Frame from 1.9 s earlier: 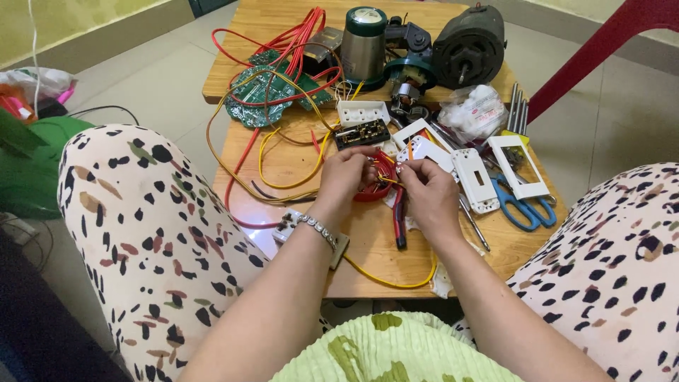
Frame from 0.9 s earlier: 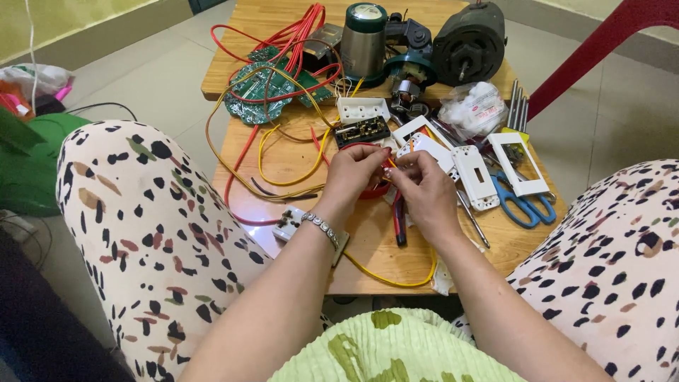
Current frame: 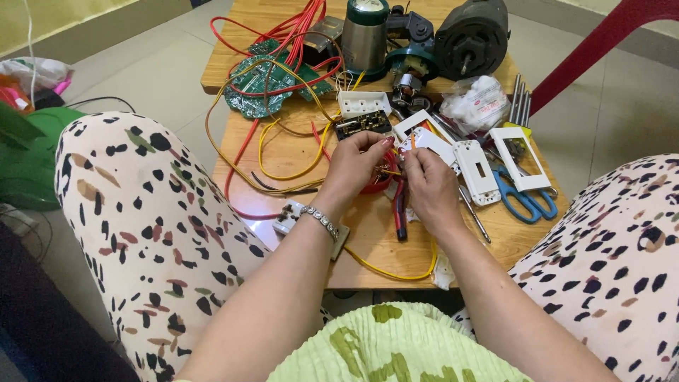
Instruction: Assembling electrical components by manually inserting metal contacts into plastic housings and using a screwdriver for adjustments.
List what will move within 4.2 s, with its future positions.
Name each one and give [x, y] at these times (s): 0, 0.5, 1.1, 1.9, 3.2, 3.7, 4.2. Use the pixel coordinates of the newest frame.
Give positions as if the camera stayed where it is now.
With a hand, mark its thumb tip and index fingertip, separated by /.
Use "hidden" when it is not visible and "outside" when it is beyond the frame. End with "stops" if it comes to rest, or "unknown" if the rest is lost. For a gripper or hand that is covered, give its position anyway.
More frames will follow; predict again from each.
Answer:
left hand: [389, 146]/[390, 144] [387, 141]/[389, 140] [366, 135]/[362, 136] [369, 137]/[366, 139] [374, 139]/[372, 138] [371, 137]/[370, 135] [383, 150]/[393, 137]
right hand: [408, 153]/[402, 166] [402, 161]/[398, 161] [399, 161]/[397, 159] [396, 161]/[394, 158] [398, 162]/[395, 158] [398, 161]/[394, 157] [403, 160]/[402, 152]

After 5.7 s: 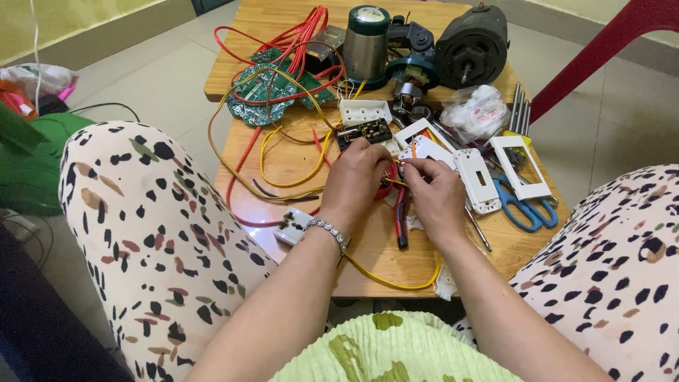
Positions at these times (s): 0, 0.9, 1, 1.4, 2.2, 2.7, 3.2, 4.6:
left hand: [385, 164]/[388, 163] [383, 156]/[386, 152] [388, 156]/[390, 154] [398, 161]/[393, 161] [393, 163]/[391, 163] [391, 163]/[389, 163] [394, 161]/[392, 161] [362, 144]/[361, 138]

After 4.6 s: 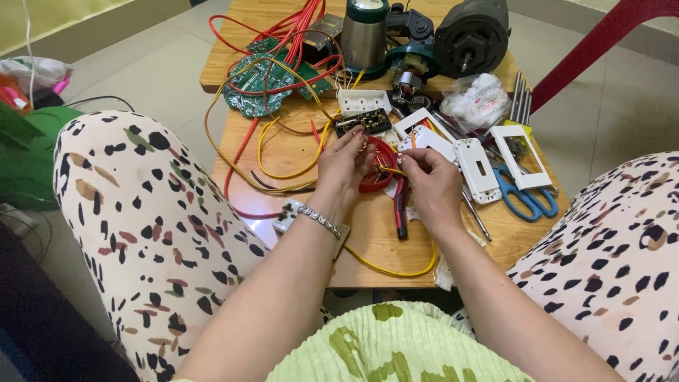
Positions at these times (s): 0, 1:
left hand: [358, 135]/[357, 129] [369, 137]/[370, 134]

